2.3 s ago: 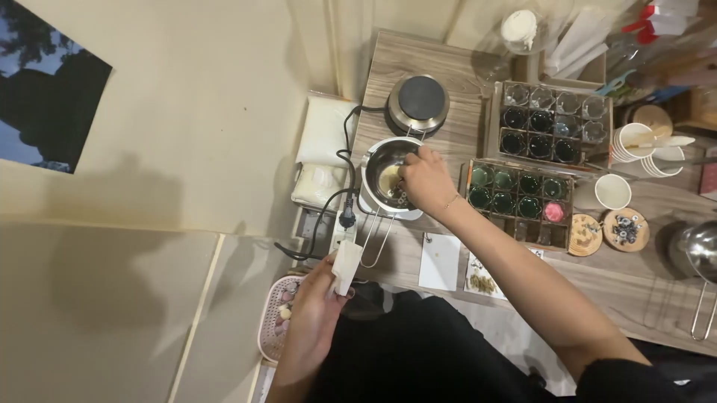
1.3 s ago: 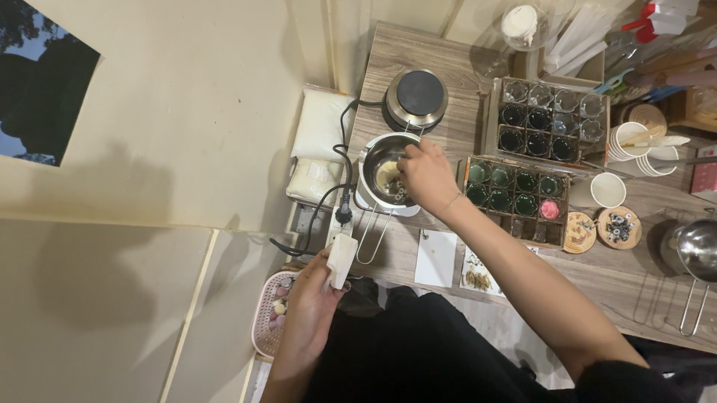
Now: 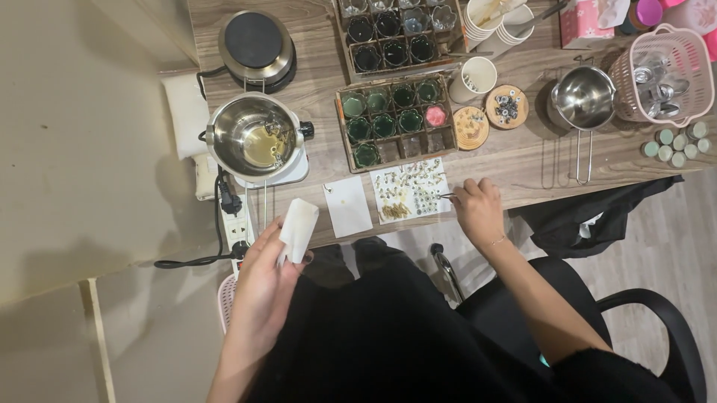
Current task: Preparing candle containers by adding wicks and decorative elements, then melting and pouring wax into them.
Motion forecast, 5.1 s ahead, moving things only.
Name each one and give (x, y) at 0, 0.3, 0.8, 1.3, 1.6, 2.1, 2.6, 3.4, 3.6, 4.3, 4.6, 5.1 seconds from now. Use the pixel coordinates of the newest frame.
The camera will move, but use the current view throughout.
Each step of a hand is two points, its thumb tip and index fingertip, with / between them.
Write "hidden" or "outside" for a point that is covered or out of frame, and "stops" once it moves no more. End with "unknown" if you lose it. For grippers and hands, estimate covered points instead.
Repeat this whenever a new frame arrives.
white wax block: (298, 229) (296, 229) (293, 228) (282, 229) (266, 227) (242, 229) (244, 230) (246, 229) (239, 227) (307, 228) (306, 231) (313, 232)
black tweezers: (448, 196) (449, 196) (449, 194) (453, 172) (358, 111) (309, 117) (307, 117) (309, 113) (362, 107) (453, 217) stops
left hand: (282, 232)/(294, 215) (278, 229)/(293, 214) (277, 227)/(293, 213) (265, 228)/(284, 211) (243, 227)/(265, 210) (219, 229)/(242, 214) (223, 232)/(243, 214) (225, 231)/(243, 212) (217, 235)/(235, 212) (289, 229)/(303, 213) (292, 231)/(305, 218) (300, 230)/(313, 216)
right hand: (451, 200)/(456, 196) (452, 200)/(456, 195) (452, 201)/(456, 194) (454, 177)/(461, 168) (359, 124)/(368, 106) (320, 120)/(317, 117) (317, 125)/(318, 123) (316, 118)/(313, 104) (373, 110)/(377, 98) (463, 220)/(468, 222) (462, 218)/(465, 219) (460, 217)/(465, 215)

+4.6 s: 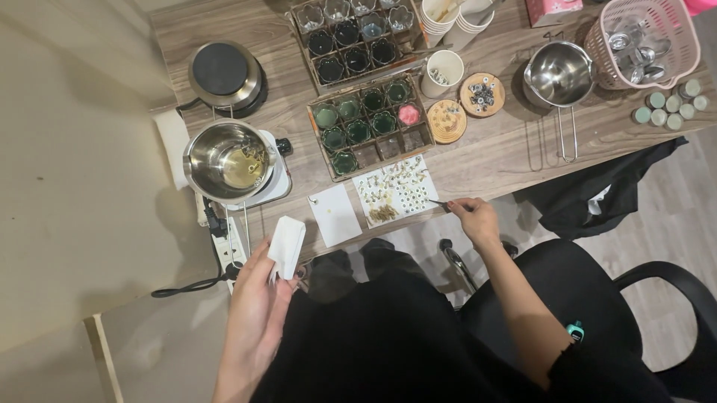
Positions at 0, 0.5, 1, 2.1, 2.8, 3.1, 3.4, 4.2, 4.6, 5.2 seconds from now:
white wax block: (286, 246) (292, 246) (290, 245) (285, 246) (285, 244) (275, 242) (264, 255) (225, 264) (230, 264) (250, 249)
black tweezers: (443, 204) (443, 203) (441, 195) (436, 194) (437, 197) (433, 175) (310, 139) (282, 139) (323, 146) (403, 211)
left hand: (271, 249)/(284, 234) (278, 246)/(290, 231) (275, 246)/(288, 228) (269, 246)/(283, 232) (268, 244)/(285, 228) (257, 250)/(269, 233) (246, 267)/(260, 239) (204, 271)/(220, 248) (213, 272)/(226, 248) (234, 254)/(247, 233)
right hand: (450, 204)/(454, 205) (447, 204)/(452, 201) (441, 199)/(446, 193) (436, 198)/(441, 191) (439, 202)/(445, 195) (436, 175)/(442, 170) (309, 149)/(313, 135) (290, 140)/(289, 132) (327, 145)/(333, 138) (402, 211)/(409, 208)

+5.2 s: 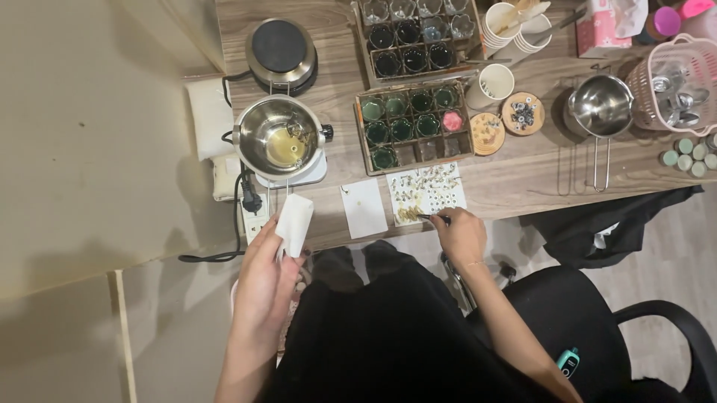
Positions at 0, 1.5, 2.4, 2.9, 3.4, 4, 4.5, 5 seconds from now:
white wax block: (294, 224) (253, 220) (259, 225) (296, 229) (312, 228) (307, 229) (307, 227) (292, 232)
black tweezers: (432, 217) (331, 122) (335, 112) (473, 194) (467, 207) (468, 206) (471, 198) (365, 105)
left hand: (279, 226)/(292, 208) (234, 221)/(253, 206) (237, 229)/(252, 213) (282, 228)/(298, 211) (298, 229)/(309, 213) (297, 228)/(307, 211) (293, 230)/(305, 211) (270, 233)/(289, 219)
right hand: (432, 217)/(439, 215) (335, 122)/(337, 113) (346, 116)/(348, 107) (474, 198)/(480, 195) (469, 210)/(476, 208) (469, 211)/(477, 208) (475, 200)/(484, 197) (376, 112)/(377, 95)

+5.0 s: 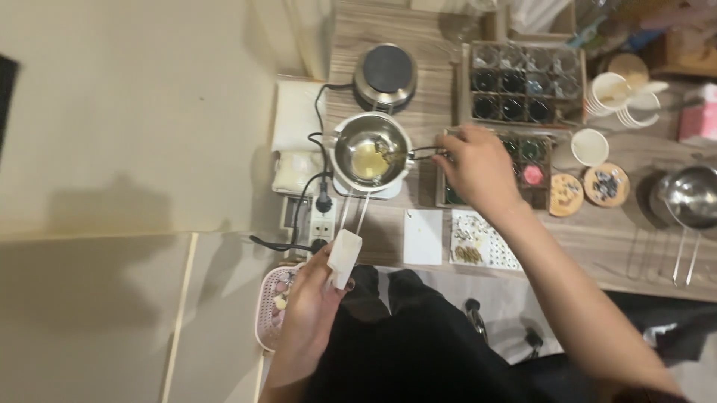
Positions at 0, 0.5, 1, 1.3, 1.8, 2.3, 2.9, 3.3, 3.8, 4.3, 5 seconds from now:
white wax block: (344, 257) (319, 253) (321, 252) (321, 249) (322, 247) (329, 242) (329, 244) (329, 242) (338, 243) (328, 241) (325, 238)
black tweezers: (428, 152) (400, 147) (406, 142) (407, 142) (424, 156) (420, 215) (419, 216) (422, 216) (443, 169) (392, 146) (460, 181)
left hand: (325, 255)/(343, 244) (300, 253)/(317, 243) (302, 250)/(321, 238) (305, 249)/(323, 233) (304, 248)/(320, 231) (311, 241)/(330, 226) (310, 241)/(331, 226) (310, 241)/(331, 224) (319, 242)/(337, 229) (310, 240)/(329, 230) (307, 237)/(325, 223)
right hand: (437, 160)/(441, 145) (414, 152)/(408, 146) (414, 144)/(416, 135) (412, 145)/(415, 137) (429, 158)/(432, 151) (423, 219)/(426, 217) (423, 219)/(427, 216) (427, 221)/(432, 217) (434, 176)/(443, 165) (407, 153)/(400, 150) (451, 187)/(454, 179)

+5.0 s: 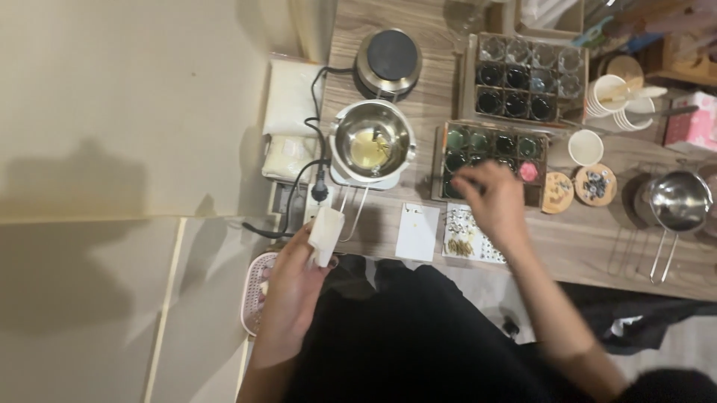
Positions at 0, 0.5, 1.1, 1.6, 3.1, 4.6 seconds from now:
white wax block: (326, 235) (346, 240) (350, 240) (355, 246) (335, 241) (360, 239)
black tweezers: (464, 179) (431, 214) (433, 211) (434, 158) (444, 154) (420, 139)
left hand: (307, 234)/(325, 219) (331, 238)/(350, 219) (334, 236)/(353, 219) (335, 241)/(355, 231) (319, 244)/(333, 226) (341, 236)/(358, 225)
right hand: (454, 185)/(458, 177) (438, 218)/(439, 213) (440, 218)/(444, 210) (434, 167)/(445, 154) (448, 160)/(454, 149) (426, 147)/(430, 132)

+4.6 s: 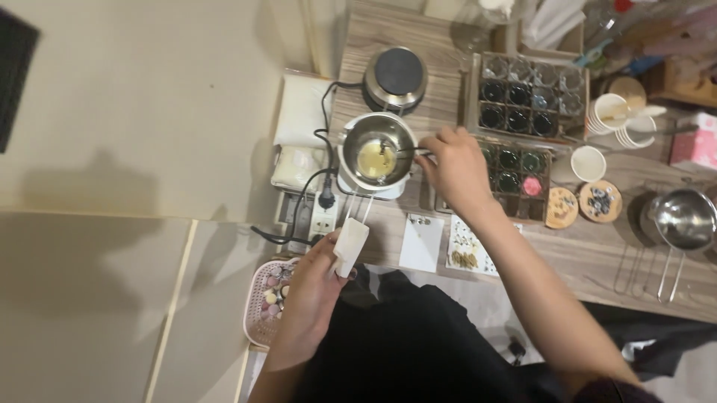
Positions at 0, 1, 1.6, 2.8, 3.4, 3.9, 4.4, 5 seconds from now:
white wax block: (351, 246) (335, 241) (334, 239) (353, 248) (346, 248) (320, 250) (320, 247) (329, 247)
black tweezers: (414, 151) (416, 143) (425, 149) (469, 253) (408, 158) (390, 153) (397, 149) (418, 141)
left hand: (332, 242)/(350, 232) (318, 240)/(336, 228) (316, 236)/(332, 227) (338, 245)/(355, 231) (330, 246)/(349, 235) (301, 248)/(318, 236) (304, 243)/(322, 234) (311, 242)/(330, 231)
right hand: (420, 159)/(424, 146) (419, 146)/(425, 139) (429, 155)/(437, 146) (471, 257)/(477, 253) (416, 171)/(415, 157) (407, 158)/(398, 157) (406, 152)/(401, 143) (422, 146)/(426, 137)

